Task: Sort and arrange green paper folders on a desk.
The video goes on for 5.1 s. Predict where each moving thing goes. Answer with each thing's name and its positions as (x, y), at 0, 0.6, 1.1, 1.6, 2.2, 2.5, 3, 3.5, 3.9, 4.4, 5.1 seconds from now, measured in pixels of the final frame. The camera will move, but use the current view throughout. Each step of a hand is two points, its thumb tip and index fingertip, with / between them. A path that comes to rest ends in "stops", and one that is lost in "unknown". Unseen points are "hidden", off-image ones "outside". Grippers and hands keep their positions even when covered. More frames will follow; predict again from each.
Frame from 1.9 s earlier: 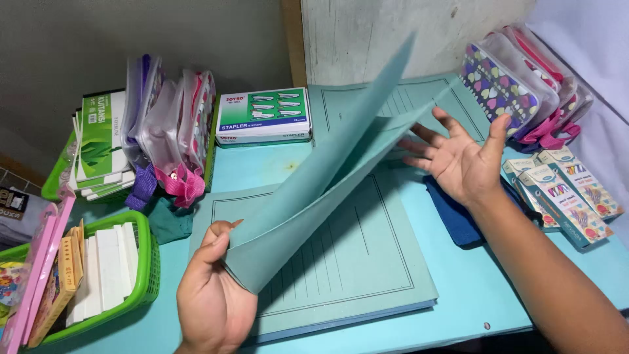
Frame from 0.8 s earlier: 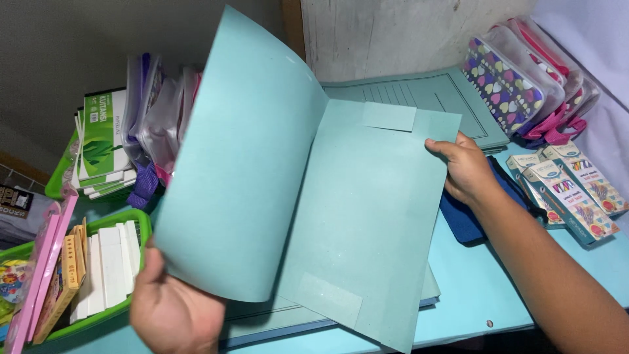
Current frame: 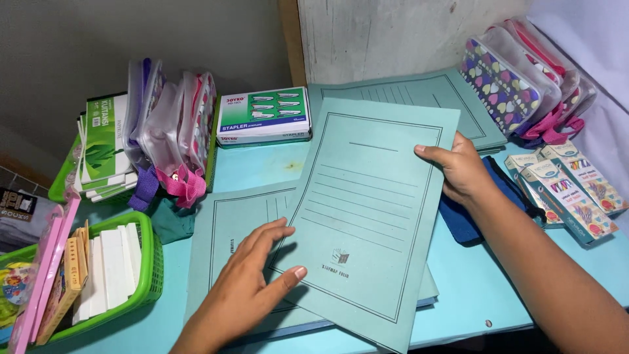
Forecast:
green paper folder: (362, 216) (349, 184) (364, 245) (310, 256) (319, 257) (320, 257) (314, 256) (312, 254) stops
left hand: (300, 271)/(287, 231) (247, 249)/(244, 224) (238, 318)/(240, 309) (215, 202)/(199, 172) (239, 213)/(228, 194) (225, 212)/(203, 191) (224, 219)/(201, 213) (226, 219)/(204, 208) (263, 204)/(253, 176) (265, 207)/(262, 190) (267, 209)/(263, 190)
right hand: (419, 149)/(418, 135) (439, 137)/(442, 115) (433, 160)/(429, 149) (416, 193)/(423, 201) (390, 202)/(418, 201) (392, 201)/(405, 192) (388, 206)/(405, 204) (385, 205)/(403, 203) (384, 203)/(397, 203) (384, 198)/(399, 195) (383, 198)/(394, 192)

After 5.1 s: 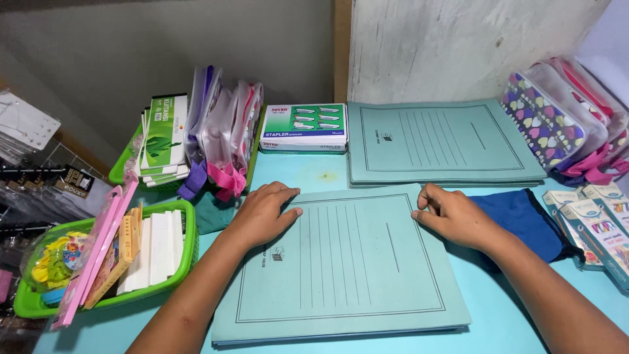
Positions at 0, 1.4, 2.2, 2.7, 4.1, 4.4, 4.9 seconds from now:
green paper folder: (337, 258) (336, 255) (271, 287) stops
green paper folder: (439, 139) (439, 139) (439, 139) (443, 137) (414, 216) (409, 245) (396, 209)
left hand: (299, 211)/(297, 192) (319, 210)/(309, 196) (370, 179)/(370, 175) (372, 169)/(373, 167) (311, 257)/(305, 250) (274, 191)/(271, 186) (236, 157)/(228, 156)
right hand: (414, 215)/(425, 211) (341, 345)/(322, 307) (424, 190)/(431, 196) (427, 184)/(432, 191) (476, 164)/(442, 158) (477, 166)/(441, 160) (492, 146)/(445, 144)

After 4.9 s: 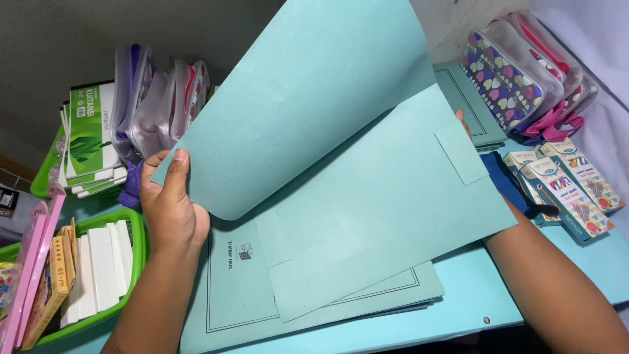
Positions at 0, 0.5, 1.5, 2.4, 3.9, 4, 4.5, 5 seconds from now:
green paper folder: (364, 192) (362, 192) (355, 184) (370, 191) (317, 246) (315, 245) (313, 247) (310, 244)
left hand: (180, 154)/(171, 154) (173, 157)/(168, 155) (254, 196)/(249, 163) (235, 192)/(244, 188) (223, 212)/(197, 192) (223, 214)/(198, 200) (218, 215)/(202, 205) (302, 193)/(289, 187)
right hand: (453, 116)/(407, 118) (460, 114)/(425, 116) (438, 137)/(432, 120) (446, 143)/(437, 130) (399, 167)/(397, 156) (394, 167)/(396, 160) (392, 171)/(393, 169) (405, 151)/(407, 151)

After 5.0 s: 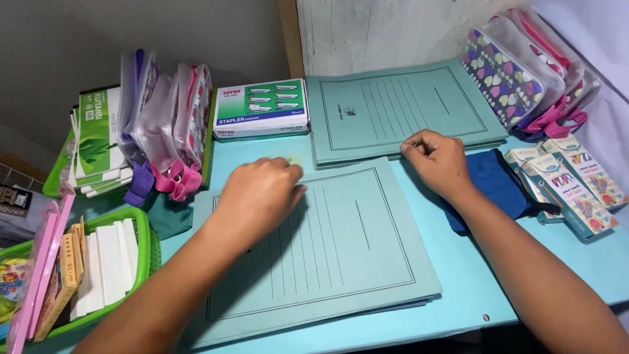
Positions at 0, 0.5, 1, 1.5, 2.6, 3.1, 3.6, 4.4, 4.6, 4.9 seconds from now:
green paper folder: (400, 108) (400, 108) (400, 108) (396, 101) (353, 232) (353, 231) (343, 233) stops
left hand: (300, 192)/(286, 186) (334, 157)/(336, 144) (333, 157)/(336, 146) (333, 142)/(334, 138) (264, 315)/(253, 289) (274, 283)/(265, 280) (182, 162)/(196, 165) (224, 172)/(205, 139) stops
right hand: (404, 148)/(407, 147) (408, 151)/(407, 153) (403, 159)/(402, 159) (396, 165)/(396, 164) (421, 135)/(403, 140) (428, 125)/(403, 141) (425, 138)/(416, 145) (416, 134)/(411, 140) stops

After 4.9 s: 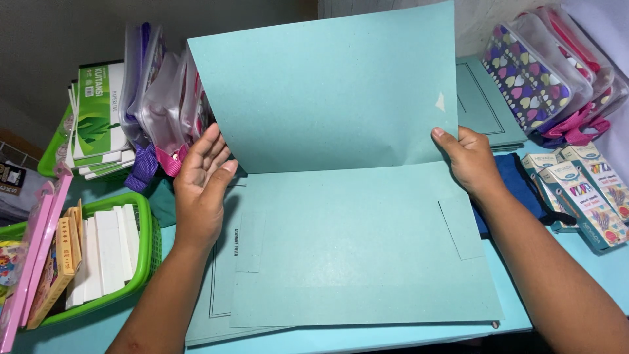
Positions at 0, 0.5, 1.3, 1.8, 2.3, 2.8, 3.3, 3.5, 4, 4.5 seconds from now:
green paper folder: (354, 231) (353, 231) (350, 232) (345, 238) (337, 251) (318, 246) (320, 243) stops
left hand: (231, 162)/(215, 125) (195, 158)/(211, 140) (214, 156)/(232, 169) (220, 161)/(227, 163) (264, 209)/(242, 170) (251, 201)/(239, 177) (251, 200)/(240, 177) (251, 206)/(238, 179) (349, 159)/(353, 137) (352, 156)/(354, 145)
right hand: (435, 131)/(428, 137) (467, 118)/(442, 140) (431, 139)/(425, 145) (438, 153)/(430, 145) (416, 159)/(413, 152) (409, 162)/(407, 158) (408, 158)/(405, 152) (414, 150)/(411, 145) (414, 150)/(412, 144) (413, 152)/(408, 148)

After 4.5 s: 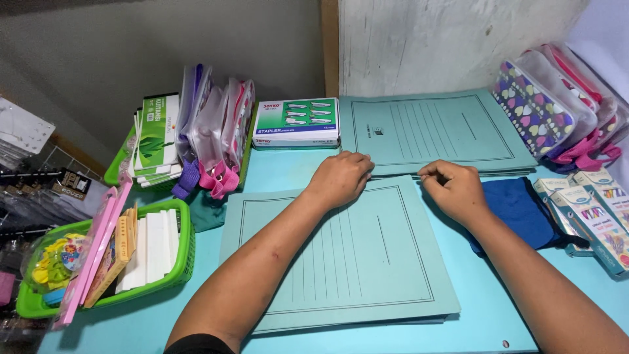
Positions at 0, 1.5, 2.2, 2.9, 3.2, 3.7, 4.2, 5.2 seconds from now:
green paper folder: (431, 130) (439, 131) (376, 242) (381, 243) (383, 254) (373, 259) (375, 254) (368, 157)
left hand: (367, 177)/(369, 167) (356, 146)/(364, 137) (274, 308)/(283, 291) (291, 299)/(281, 287) (271, 205)/(268, 216) (225, 168)/(237, 172) (212, 194)/(290, 225) (276, 196)/(280, 181)
right hand: (425, 175)/(421, 171) (464, 145)/(446, 145) (455, 165)/(445, 166) (449, 161)/(430, 169) (484, 145)/(452, 166) (470, 144)/(436, 161) (483, 142)/(441, 164) (476, 160)/(472, 140)

